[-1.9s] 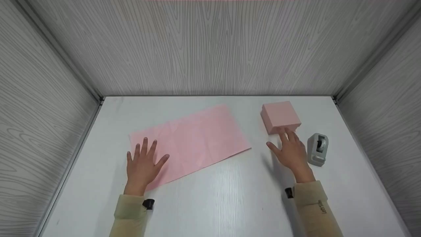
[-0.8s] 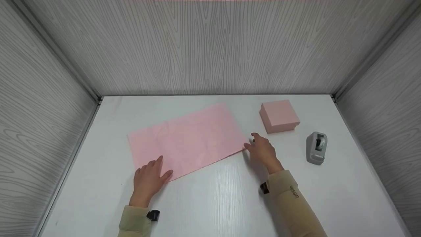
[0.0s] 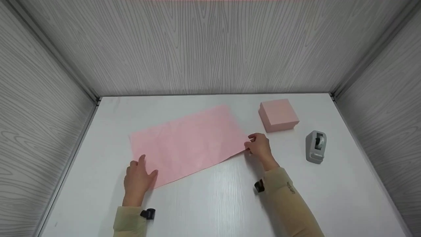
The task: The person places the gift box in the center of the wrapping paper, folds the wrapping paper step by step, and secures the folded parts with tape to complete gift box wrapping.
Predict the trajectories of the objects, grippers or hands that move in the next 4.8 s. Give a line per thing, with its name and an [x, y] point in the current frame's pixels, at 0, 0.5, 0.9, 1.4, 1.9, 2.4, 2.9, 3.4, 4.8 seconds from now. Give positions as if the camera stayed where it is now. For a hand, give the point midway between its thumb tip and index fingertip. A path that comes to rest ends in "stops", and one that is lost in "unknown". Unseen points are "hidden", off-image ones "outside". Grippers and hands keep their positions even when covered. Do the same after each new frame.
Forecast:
pink wrapping paper sheet: [190, 144] [193, 146] [194, 146] [194, 147] [194, 145] [205, 149] [211, 154] [211, 153] [222, 166]
left hand: [148, 161] [143, 170] [141, 169] [138, 168] [136, 162] [148, 159] [152, 162] [153, 162] [159, 169]
right hand: [245, 137] [247, 142] [248, 143] [248, 144] [252, 150] [264, 160] [268, 171] [263, 149] [278, 162]

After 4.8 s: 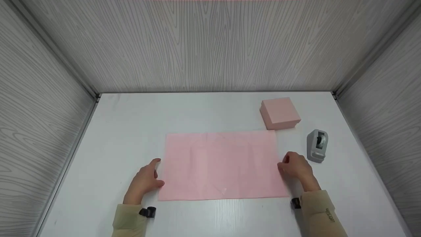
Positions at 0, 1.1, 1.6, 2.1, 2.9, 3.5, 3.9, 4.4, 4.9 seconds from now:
pink square gift box: [280, 113] [280, 113] [280, 113] [280, 113] [261, 111] [235, 115] [227, 117] [226, 116] [222, 117]
left hand: [159, 167] [179, 165] [179, 152] [186, 140] [203, 130] [210, 127] [212, 123] [211, 120] [205, 119]
right hand: [278, 160] [256, 156] [281, 123] [294, 109] [269, 112] [246, 112] [238, 113] [236, 113] [232, 116]

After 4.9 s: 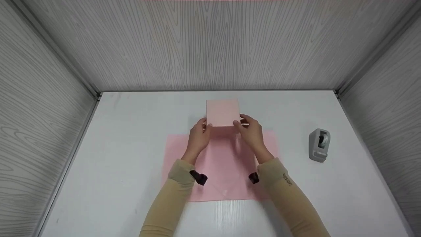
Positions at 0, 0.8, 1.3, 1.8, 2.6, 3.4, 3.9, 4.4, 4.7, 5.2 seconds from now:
pink wrapping paper sheet: [222, 165] [222, 165] [222, 165] [222, 165] [223, 165] [222, 152] stops
pink square gift box: [223, 116] [224, 138] [224, 147] [223, 150] [223, 150] [221, 138] [222, 137] [222, 138] [223, 141] [223, 144]
left hand: [206, 118] [207, 142] [207, 150] [207, 152] [193, 161] [193, 147] [201, 135] [205, 136] [206, 140] [206, 144]
right hand: [234, 115] [236, 139] [235, 149] [234, 152] [249, 160] [247, 149] [236, 135] [235, 136] [236, 139] [236, 143]

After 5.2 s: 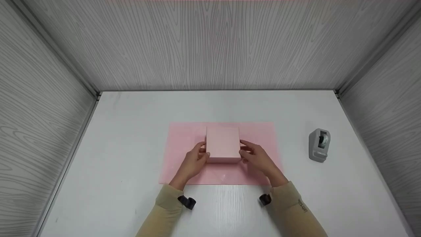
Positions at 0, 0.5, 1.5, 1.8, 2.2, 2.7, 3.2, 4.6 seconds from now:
left hand: [206, 144] [206, 145] [206, 145] [206, 145] [201, 157] stops
right hand: [236, 143] [236, 143] [236, 143] [237, 143] [252, 150] [257, 156] [265, 150] [272, 145]

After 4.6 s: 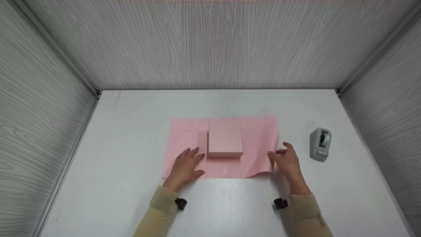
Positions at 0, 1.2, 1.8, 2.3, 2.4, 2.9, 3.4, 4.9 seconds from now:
left hand: [201, 159] [208, 142] [220, 136] [219, 137] [217, 136] [213, 138] [210, 133] [211, 132]
right hand: [273, 144] [242, 147] [229, 150] [225, 150] [226, 146] [235, 133] stops

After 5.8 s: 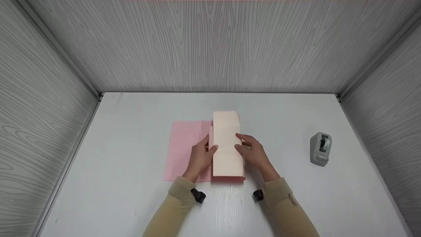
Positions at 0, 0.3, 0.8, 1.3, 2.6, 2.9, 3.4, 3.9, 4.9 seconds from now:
left hand: [210, 136] [210, 136] [183, 142] [167, 154] [167, 155] [164, 154] [168, 146] [175, 142] [204, 139]

